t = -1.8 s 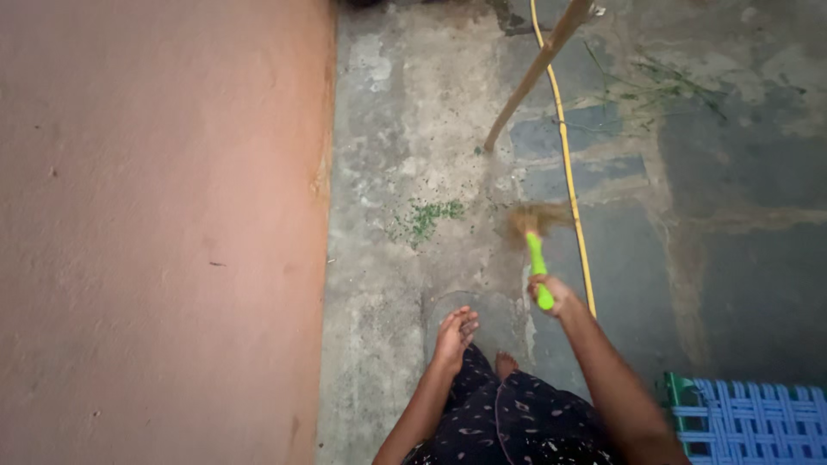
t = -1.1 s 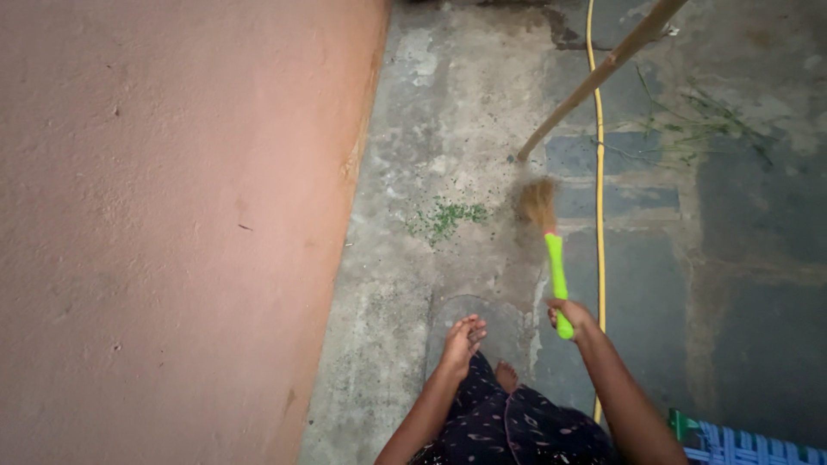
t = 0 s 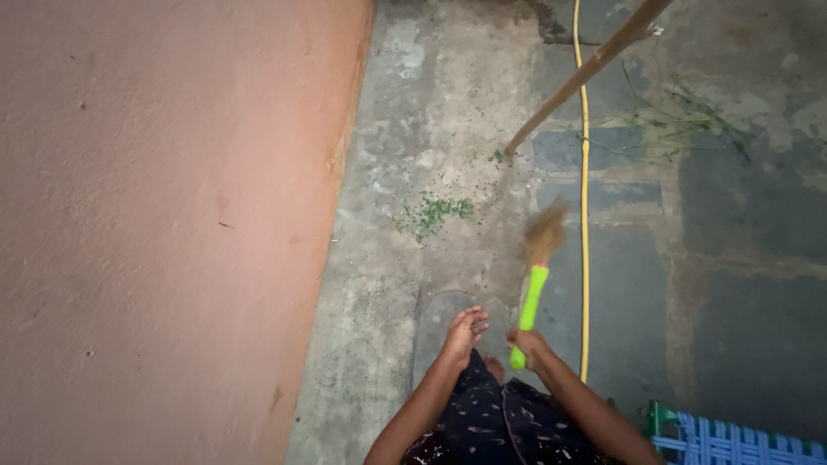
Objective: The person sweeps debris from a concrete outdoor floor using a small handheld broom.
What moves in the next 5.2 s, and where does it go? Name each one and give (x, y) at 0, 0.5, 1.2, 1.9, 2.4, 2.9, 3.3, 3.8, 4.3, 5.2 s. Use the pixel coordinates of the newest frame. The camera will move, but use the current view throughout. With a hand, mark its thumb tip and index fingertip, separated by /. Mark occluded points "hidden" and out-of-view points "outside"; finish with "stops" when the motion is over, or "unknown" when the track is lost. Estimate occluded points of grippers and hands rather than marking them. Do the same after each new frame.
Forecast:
grass broom with green handle: (538, 278) (547, 247) (510, 236) (470, 249) (478, 293) (455, 270) (472, 306) (482, 256) (452, 322) (422, 323)
small pile of green leaf debris: (435, 213) (435, 213) (435, 213) (415, 213) (406, 222) (415, 208) (404, 219) (394, 201) (402, 180) (402, 180)
left hand: (474, 310)/(481, 306) (464, 307)/(472, 303) (444, 321)/(452, 315) (436, 322)/(442, 316) (434, 328)/(439, 322) (421, 331)/(428, 323) (426, 330)/(431, 325) (419, 334)/(425, 329) (428, 324)/(436, 318) (428, 317)/(435, 310)
right hand: (503, 331)/(504, 333) (532, 325)/(537, 330) (516, 315)/(522, 316) (471, 320)/(474, 325) (471, 345)/(474, 346) (504, 348)/(520, 348) (542, 336)/(555, 330) (523, 332)/(543, 340) (508, 353)/(524, 351) (485, 348)/(503, 345)

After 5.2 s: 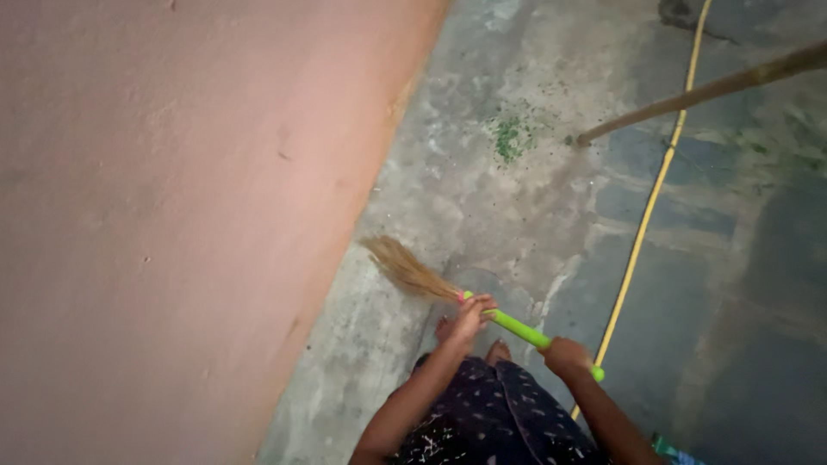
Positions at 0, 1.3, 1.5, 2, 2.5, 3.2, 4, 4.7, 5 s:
grass broom with green handle: (473, 300) (521, 218) (544, 256) (510, 258) (537, 324) (485, 262) (442, 230) (460, 195) (416, 189)
small pile of green leaf debris: (510, 136) (525, 122) (519, 133) stops
left hand: (484, 297)/(493, 292) (493, 298)/(492, 293) (512, 307)/(517, 307) (534, 344)/(525, 326) (531, 327)/(527, 314) (510, 298)/(517, 294) (441, 279)/(449, 273) (434, 270)/(443, 265) (423, 264)/(429, 257)
right hand: (534, 346)/(553, 348) (503, 315)/(507, 320) (501, 306)/(493, 313) (506, 337)/(506, 339) (599, 379)/(616, 382) (533, 356)/(553, 354) (460, 321)/(483, 318) (448, 269)/(453, 281) (446, 242)/(455, 252)

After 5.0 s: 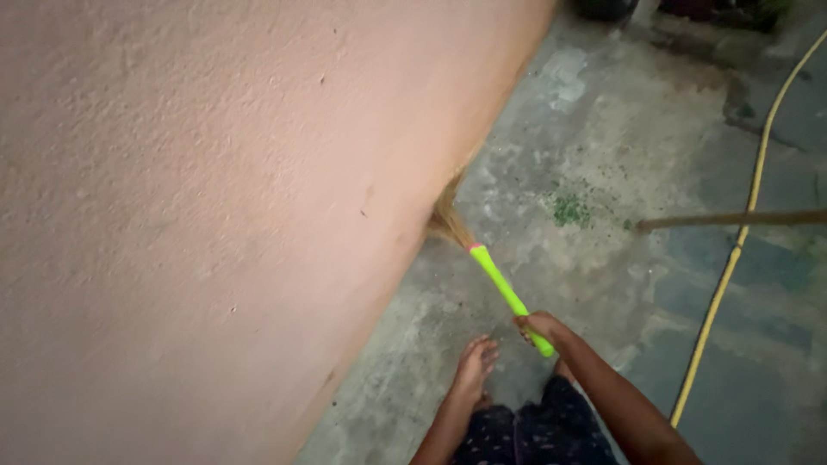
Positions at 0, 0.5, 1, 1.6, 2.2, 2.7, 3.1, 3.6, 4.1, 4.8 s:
grass broom with green handle: (485, 261) (493, 262) (537, 270) (565, 344) (550, 373) (623, 339) (675, 401) (688, 375) (631, 351) (634, 297)
left hand: (485, 339)/(490, 332) (482, 332)/(486, 328) (487, 335)/(493, 330) (526, 363)/(530, 358) (543, 358)/(548, 356) (561, 361)/(568, 358) (558, 367)/(562, 363) (560, 370)/(563, 366) (528, 366)/(534, 365) (529, 317)/(535, 314)
right hand: (507, 319)/(515, 332) (512, 325)/(520, 338) (542, 359)/(553, 371) (609, 419)/(628, 429) (621, 447)/(641, 451) (650, 433)/(673, 448) outside (661, 447)/outside (601, 419)/(602, 431) (608, 351)/(610, 362)

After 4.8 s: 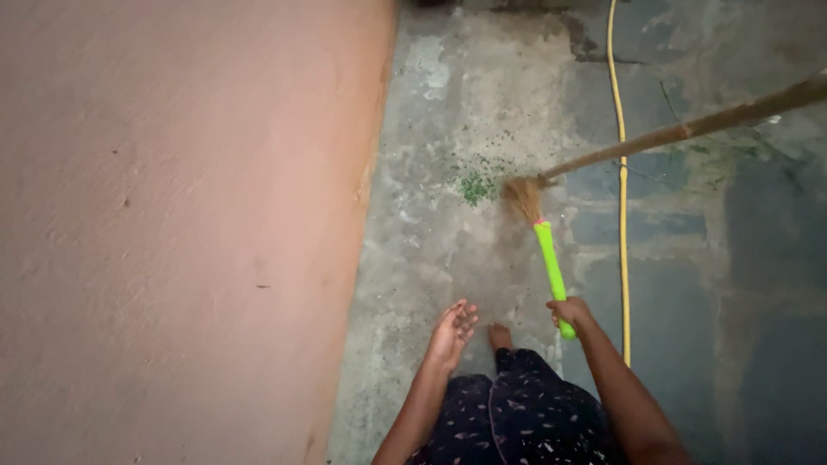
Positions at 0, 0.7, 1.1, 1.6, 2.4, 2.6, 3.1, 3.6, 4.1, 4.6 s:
grass broom with green handle: (545, 243) (520, 228) (571, 236) (601, 259) (626, 274) (581, 275) (620, 282) (553, 260) (567, 297) (541, 239)
left hand: (457, 308)/(463, 301) (467, 281)/(474, 278) (488, 281)/(495, 277) (483, 289)/(489, 285) (499, 296)/(504, 292) (501, 298)/(506, 294) (493, 296)/(497, 292) (501, 295)/(507, 291) (500, 296)/(507, 293) (474, 295)/(478, 290)
right hand: (543, 303)/(548, 311) (513, 286)/(516, 294) (577, 270)/(579, 274) (584, 318)/(589, 326) (609, 352)/(618, 358) (600, 357)/(606, 352) (605, 361)/(614, 365) (604, 344)/(607, 339) (558, 360)/(557, 362) (530, 318)/(535, 327)

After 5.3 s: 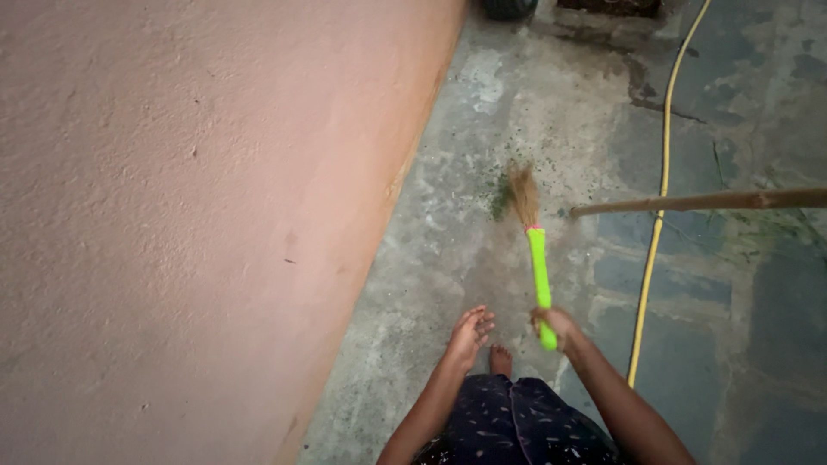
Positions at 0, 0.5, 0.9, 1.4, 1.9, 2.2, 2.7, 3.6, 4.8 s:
grass broom with green handle: (538, 248) (474, 298) (535, 305) (545, 266) (468, 258) (516, 230) (460, 237) (456, 242) (557, 244)
small pile of green leaf debris: (503, 192) (503, 192) (503, 192) (531, 188) (561, 141) stops
left hand: (481, 310)/(486, 305) (482, 310)/(487, 306) (480, 312)/(485, 309) (491, 311)/(497, 309) (499, 281)/(500, 276) (490, 272)/(490, 269) (486, 271)/(489, 269) (485, 273)/(489, 269) (501, 277)/(505, 274)
right hand: (528, 305)/(527, 310) (524, 347)/(540, 347) (565, 366)/(581, 386) (526, 330)/(534, 352) (494, 302)/(496, 313) (514, 280)/(519, 288) (491, 283)/(494, 295) (485, 294)/(492, 304) (570, 281)/(573, 292)

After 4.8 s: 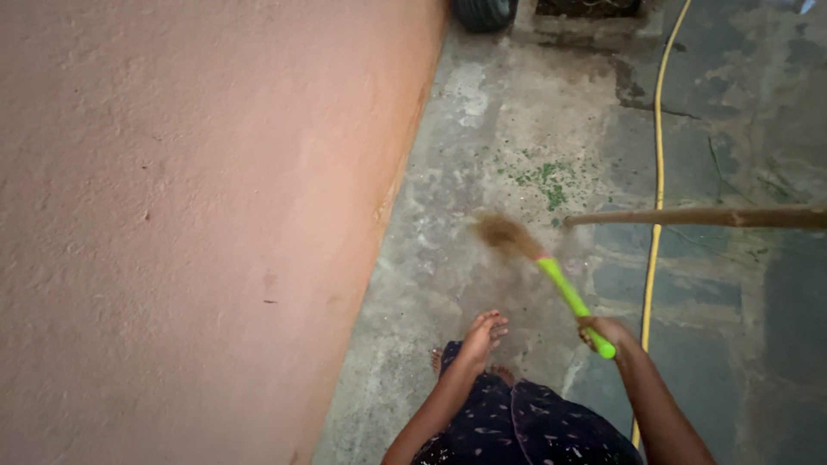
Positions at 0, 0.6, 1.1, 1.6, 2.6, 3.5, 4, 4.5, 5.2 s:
grass broom with green handle: (554, 274) (567, 261) (565, 240) (559, 252) (446, 251) (480, 242) (482, 253) (459, 219) (411, 213)
small pile of green leaf debris: (547, 181) (547, 181) (558, 163) (549, 165) (540, 170) stops
left hand: (495, 314)/(500, 309) (485, 310)/(490, 306) (474, 314)/(479, 309) (477, 313)/(482, 308) (461, 312)/(464, 306) (451, 283)/(455, 278) (441, 263)/(444, 256) (435, 253)/(438, 248) (384, 244)/(388, 239)
right hand: (570, 315)/(573, 326) (540, 293)/(541, 297) (525, 294)/(526, 296) (531, 311)/(529, 316) (477, 312)/(486, 317) (509, 308)/(523, 317) (521, 300)/(535, 310) (476, 299)/(487, 305) (433, 265)/(442, 272)

